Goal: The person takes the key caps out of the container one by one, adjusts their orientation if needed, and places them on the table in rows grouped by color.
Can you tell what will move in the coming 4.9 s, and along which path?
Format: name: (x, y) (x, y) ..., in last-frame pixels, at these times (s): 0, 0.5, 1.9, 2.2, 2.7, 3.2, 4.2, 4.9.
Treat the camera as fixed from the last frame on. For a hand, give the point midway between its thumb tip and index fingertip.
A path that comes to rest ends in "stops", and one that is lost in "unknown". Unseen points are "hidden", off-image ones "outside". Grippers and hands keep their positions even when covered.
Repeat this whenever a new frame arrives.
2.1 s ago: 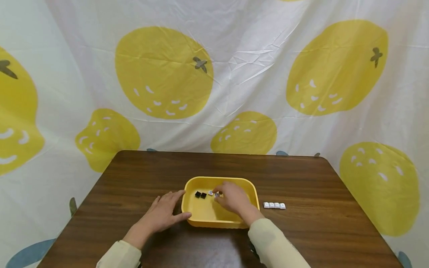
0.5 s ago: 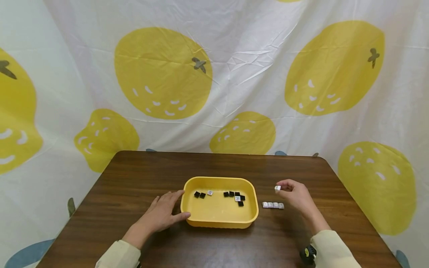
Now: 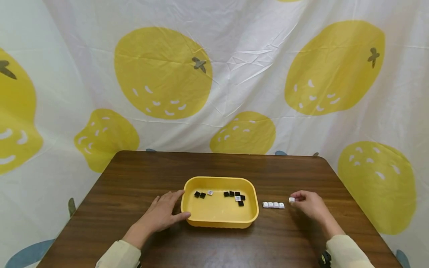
right hand: (289, 197) (288, 203) (284, 201) (286, 202) (285, 202) (285, 198) (247, 182) (216, 187)

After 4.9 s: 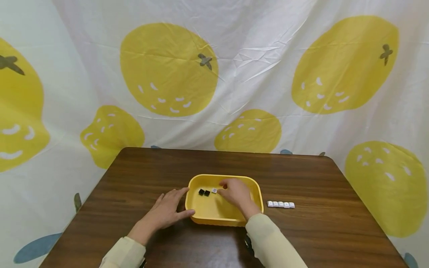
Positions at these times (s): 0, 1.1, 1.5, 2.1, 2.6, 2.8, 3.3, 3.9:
white key cap: (214, 191) (217, 191) (218, 191) (235, 189) (271, 191) (286, 194) (296, 198) (301, 204)
right hand: (221, 185) (218, 192) (216, 189) (234, 187) (269, 188) (282, 190) (293, 194) (299, 201)

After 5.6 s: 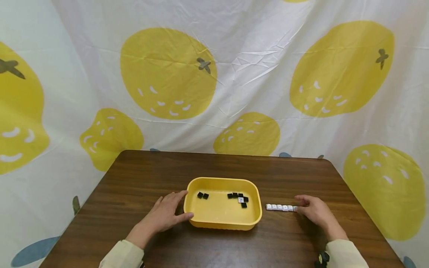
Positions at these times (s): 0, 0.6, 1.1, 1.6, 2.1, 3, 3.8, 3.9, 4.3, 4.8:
white key cap: (241, 199) (241, 199) (241, 199) (241, 199) (242, 194) (246, 185) (289, 195) (293, 196) (304, 204) (304, 208)
right hand: (293, 199) (266, 185) (242, 191) (242, 196) (241, 197) (245, 183) (286, 192) (290, 194) (302, 201) (302, 204)

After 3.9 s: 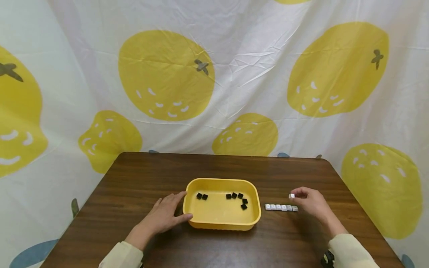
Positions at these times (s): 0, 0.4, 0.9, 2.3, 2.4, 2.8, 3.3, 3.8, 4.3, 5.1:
white key cap: (292, 196) (303, 203) (303, 207) stops
right hand: (288, 194) (301, 200) (301, 204) (290, 192) (283, 188) (250, 179) (218, 183) (208, 189) (204, 192) (203, 192)

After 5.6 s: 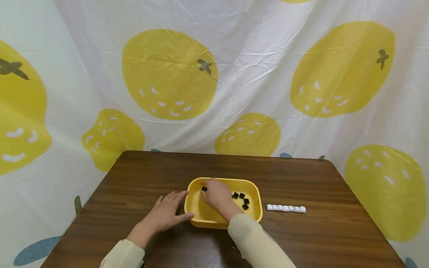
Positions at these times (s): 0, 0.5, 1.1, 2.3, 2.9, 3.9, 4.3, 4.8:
black key cap: (204, 189) (215, 185) (250, 184) (272, 219) stops
right hand: (205, 185) (216, 182) (248, 183) (272, 215) (273, 216) (258, 194) (235, 191) (218, 191)

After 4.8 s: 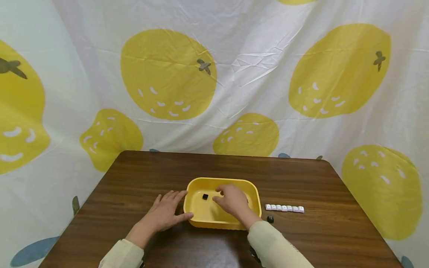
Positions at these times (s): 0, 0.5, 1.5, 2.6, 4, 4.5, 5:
black key cap: (205, 197) (205, 197) (206, 195) (229, 187) (280, 218) (277, 219) (276, 219)
right hand: (216, 191) (210, 192) (207, 193) (228, 185) (279, 215) (276, 216) (275, 216)

